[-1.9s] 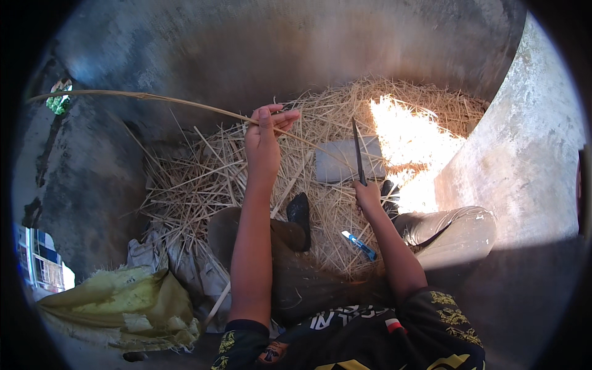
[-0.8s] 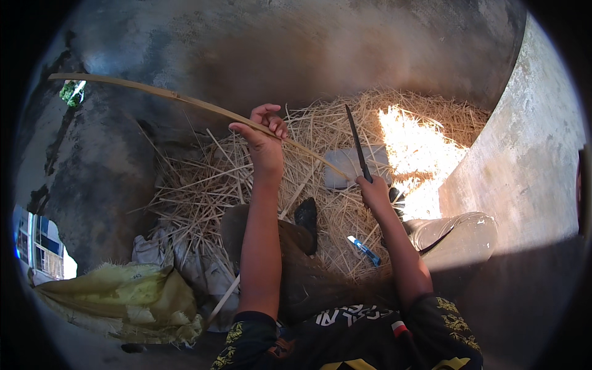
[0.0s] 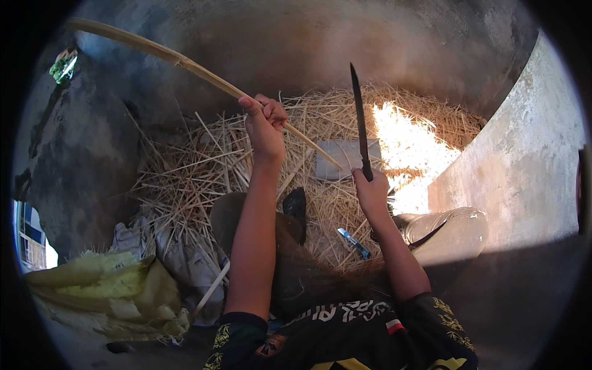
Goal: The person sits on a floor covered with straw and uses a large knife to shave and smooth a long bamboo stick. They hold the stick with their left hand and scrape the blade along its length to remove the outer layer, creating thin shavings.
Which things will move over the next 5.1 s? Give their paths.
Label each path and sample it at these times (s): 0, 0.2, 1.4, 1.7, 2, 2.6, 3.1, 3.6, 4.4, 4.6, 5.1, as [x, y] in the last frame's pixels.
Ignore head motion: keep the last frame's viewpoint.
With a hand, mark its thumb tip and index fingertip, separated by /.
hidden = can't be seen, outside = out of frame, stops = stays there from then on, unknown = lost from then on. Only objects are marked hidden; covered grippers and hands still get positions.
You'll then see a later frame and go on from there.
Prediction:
long bamboo stick: [236, 92] [256, 83] [227, 114] [233, 104] [240, 103] [238, 105] [251, 107] [263, 98] [241, 101] [243, 105] [256, 100]
large black knife: [361, 125] [345, 158] [341, 146] [346, 179] [416, 152] [329, 165] [341, 169] [355, 174] [342, 173] [374, 124] [405, 129]
left hand: [238, 101]/[267, 114] [253, 95]/[278, 112] [224, 124]/[261, 134] [228, 118]/[264, 129] [247, 107]/[271, 123] [248, 107]/[271, 125] [260, 105]/[282, 124] [265, 106]/[290, 126] [245, 109]/[276, 126] [243, 111]/[273, 128] [259, 104]/[285, 126]
right hand: [355, 173]/[357, 187] [351, 190]/[352, 198] [347, 184]/[353, 198] [341, 200]/[347, 213] [356, 174]/[356, 187] [336, 197]/[343, 209] [352, 193]/[359, 204] [349, 197]/[350, 207] [341, 204]/[345, 215] [356, 175]/[358, 187] [354, 177]/[354, 189]

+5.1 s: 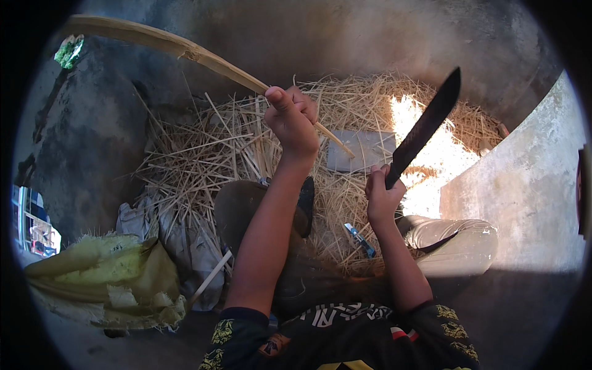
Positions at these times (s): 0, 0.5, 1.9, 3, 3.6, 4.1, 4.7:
long bamboo stick: [261, 88] [276, 74] [259, 75] [247, 81] [264, 80] [262, 85] [246, 98]
large black knife: [423, 129] [353, 161] [359, 184] [429, 107] [449, 165] [396, 154] [348, 152]
left hand: [263, 93]/[292, 118] [277, 84]/[301, 111] [264, 82]/[292, 107] [255, 81]/[280, 107] [263, 90]/[295, 115] [253, 94]/[295, 120] [242, 104]/[283, 125]
right hand: [364, 175]/[363, 188] [349, 194]/[358, 201] [354, 201]/[358, 209] [380, 165]/[382, 185] [384, 175]/[387, 191] [360, 190]/[363, 200] [346, 195]/[350, 206]

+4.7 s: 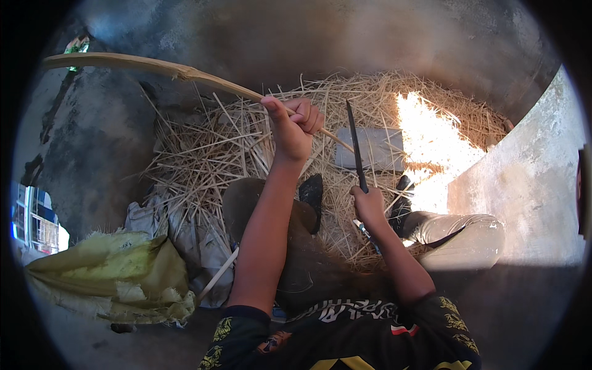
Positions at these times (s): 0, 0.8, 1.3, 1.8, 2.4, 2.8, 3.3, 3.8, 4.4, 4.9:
long bamboo stick: [254, 96] [246, 93] [251, 93] [256, 89] [265, 86] [273, 93] [251, 90] [244, 81] [241, 90] [249, 97]
large black knife: [356, 148] [364, 152] [413, 119] [443, 150] [368, 171] [371, 160] [366, 156] [390, 138] [403, 125] [406, 117]
left hand: [251, 102]/[291, 121] [243, 100]/[283, 118] [251, 98]/[284, 119] [261, 89]/[286, 115] [268, 90]/[296, 118] [269, 93]/[298, 117] [249, 96]/[286, 117] [245, 87]/[279, 109] [242, 94]/[277, 114] [250, 103]/[287, 120]
right hand: [355, 190]/[358, 201] [366, 187]/[368, 198] [392, 165]/[393, 179] [384, 174]/[386, 187] [360, 197]/[364, 206] [366, 198]/[372, 204] [367, 193]/[369, 203] [385, 171]/[388, 181] [377, 167]/[378, 180] [378, 163]/[380, 176]

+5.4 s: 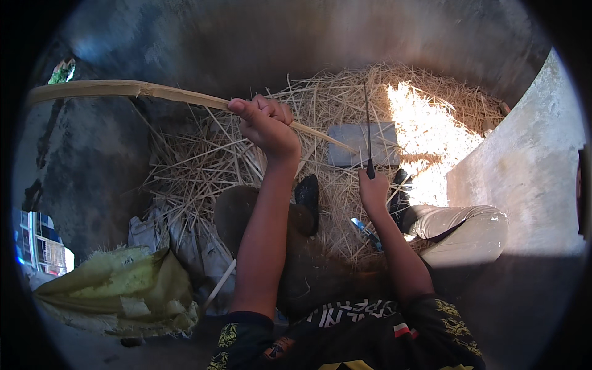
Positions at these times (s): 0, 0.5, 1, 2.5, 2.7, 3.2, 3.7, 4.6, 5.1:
long bamboo stick: [224, 105] [230, 97] [226, 97] [219, 117] [232, 108] [249, 89] [257, 81] [280, 57] [275, 60]
large black knife: [368, 132] [369, 132] [377, 128] [383, 130] [363, 180] [391, 124] [408, 140] [425, 156] [376, 148]
left hand: [226, 104]/[264, 124] [233, 97]/[264, 117] [227, 98]/[263, 119] [184, 126]/[239, 127] [194, 113]/[246, 119] [221, 91]/[263, 99] [234, 83]/[272, 97] [266, 67]/[299, 82] [259, 68]/[295, 85]
right hand: [361, 170]/[365, 184] [365, 171]/[369, 182] [369, 168]/[373, 181] [362, 169]/[362, 183] [357, 204]/[361, 212] [365, 167]/[365, 180] [368, 170]/[367, 183] [367, 175]/[367, 187] [359, 184]/[364, 195]

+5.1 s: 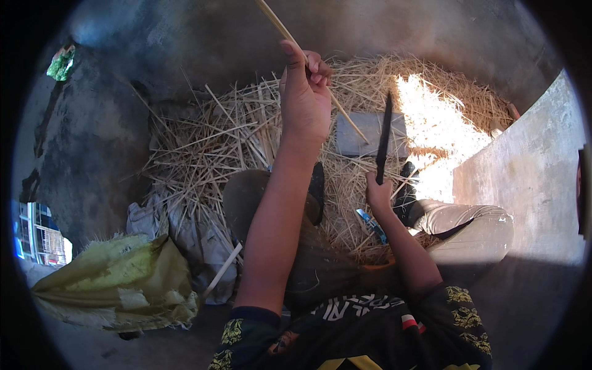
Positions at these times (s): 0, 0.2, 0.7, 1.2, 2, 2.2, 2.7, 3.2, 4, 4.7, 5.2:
long bamboo stick: [291, 41] [284, 46] [281, 49] [302, 57] [307, 43] [291, 58] [307, 62] [319, 54] [271, 61] [245, 73] [244, 76]
large black knife: [385, 139] [383, 148] [386, 150] [365, 154] [370, 174] [375, 155] [387, 116] [360, 163] [363, 151] [374, 140] [369, 134]
left hand: [275, 48]/[311, 69] [265, 49]/[304, 69] [253, 46]/[295, 65] [270, 44]/[307, 65] [281, 45]/[316, 70] [255, 51]/[299, 69] [276, 55]/[314, 75] [292, 41]/[324, 68] [246, 53]/[282, 74] [218, 71]/[254, 83] [216, 74]/[252, 86]
right hand: [366, 175]/[371, 187] [376, 172]/[377, 184] [380, 181]/[383, 192] [370, 183]/[375, 193] [368, 190]/[373, 200] [367, 178]/[368, 188] [374, 150]/[370, 163] [359, 191]/[358, 198] [363, 182]/[369, 193] [365, 167]/[368, 178] [363, 173]/[365, 183]

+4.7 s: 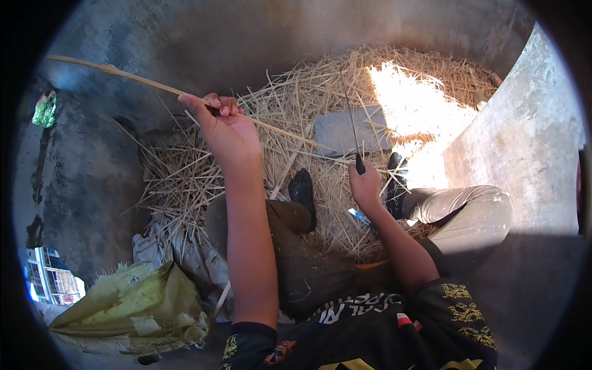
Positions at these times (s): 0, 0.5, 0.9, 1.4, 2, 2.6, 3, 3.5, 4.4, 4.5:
long bamboo stick: [204, 101] [203, 103] [201, 107] [199, 107] [202, 99] [389, 43] [418, 59] [296, 135] [178, 148] [172, 148]
large black knife: [354, 137] [348, 131] [350, 165] [354, 139] [327, 129] [366, 71] [404, 76] [378, 143] [354, 167] [362, 165]
left hand: [177, 104]/[214, 107] [176, 107]/[213, 111] [174, 111]/[211, 114] [173, 111]/[210, 114] [171, 99]/[216, 108] [317, 143]/[313, 112] [356, 178]/[360, 135] [232, 136]/[289, 154] [64, 225]/[96, 194] [57, 235]/[89, 202]
right hand: [350, 166]/[355, 176] [348, 172]/[353, 181] [351, 184]/[357, 190] [352, 175]/[357, 186] [325, 169]/[332, 154] [342, 141]/[339, 152] [377, 118]/[366, 131] [371, 185]/[370, 191] [353, 216]/[360, 226] [355, 214]/[361, 225]

